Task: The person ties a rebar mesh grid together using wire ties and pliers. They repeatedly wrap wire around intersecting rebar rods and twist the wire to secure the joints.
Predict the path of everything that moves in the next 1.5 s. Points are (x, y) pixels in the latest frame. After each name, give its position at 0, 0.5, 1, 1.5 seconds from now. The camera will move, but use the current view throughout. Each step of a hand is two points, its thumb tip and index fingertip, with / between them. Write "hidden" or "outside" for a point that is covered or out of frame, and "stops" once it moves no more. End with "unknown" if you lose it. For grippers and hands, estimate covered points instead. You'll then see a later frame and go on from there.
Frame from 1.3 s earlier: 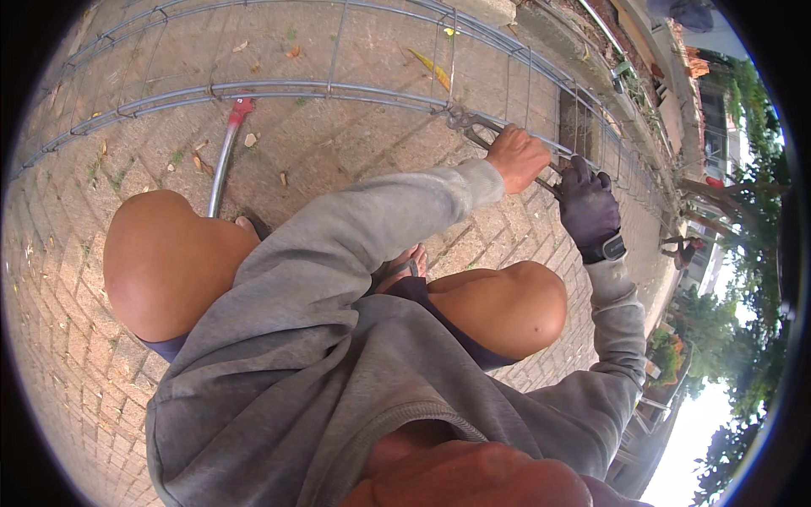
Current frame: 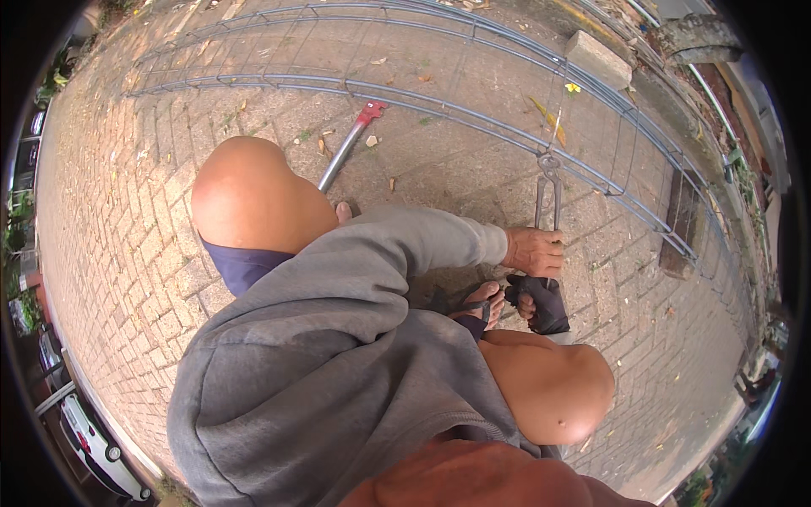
long metal pincer pliers: (547, 215) (541, 211) (536, 205) (521, 218)
left hand: (545, 269)/(548, 265) (532, 268)/(534, 266) (531, 268)/(539, 261) (530, 170)/(550, 178)
right hand: (529, 282)/(522, 283) (524, 273)/(524, 270) (523, 339)/(522, 332) (499, 350)/(497, 342)

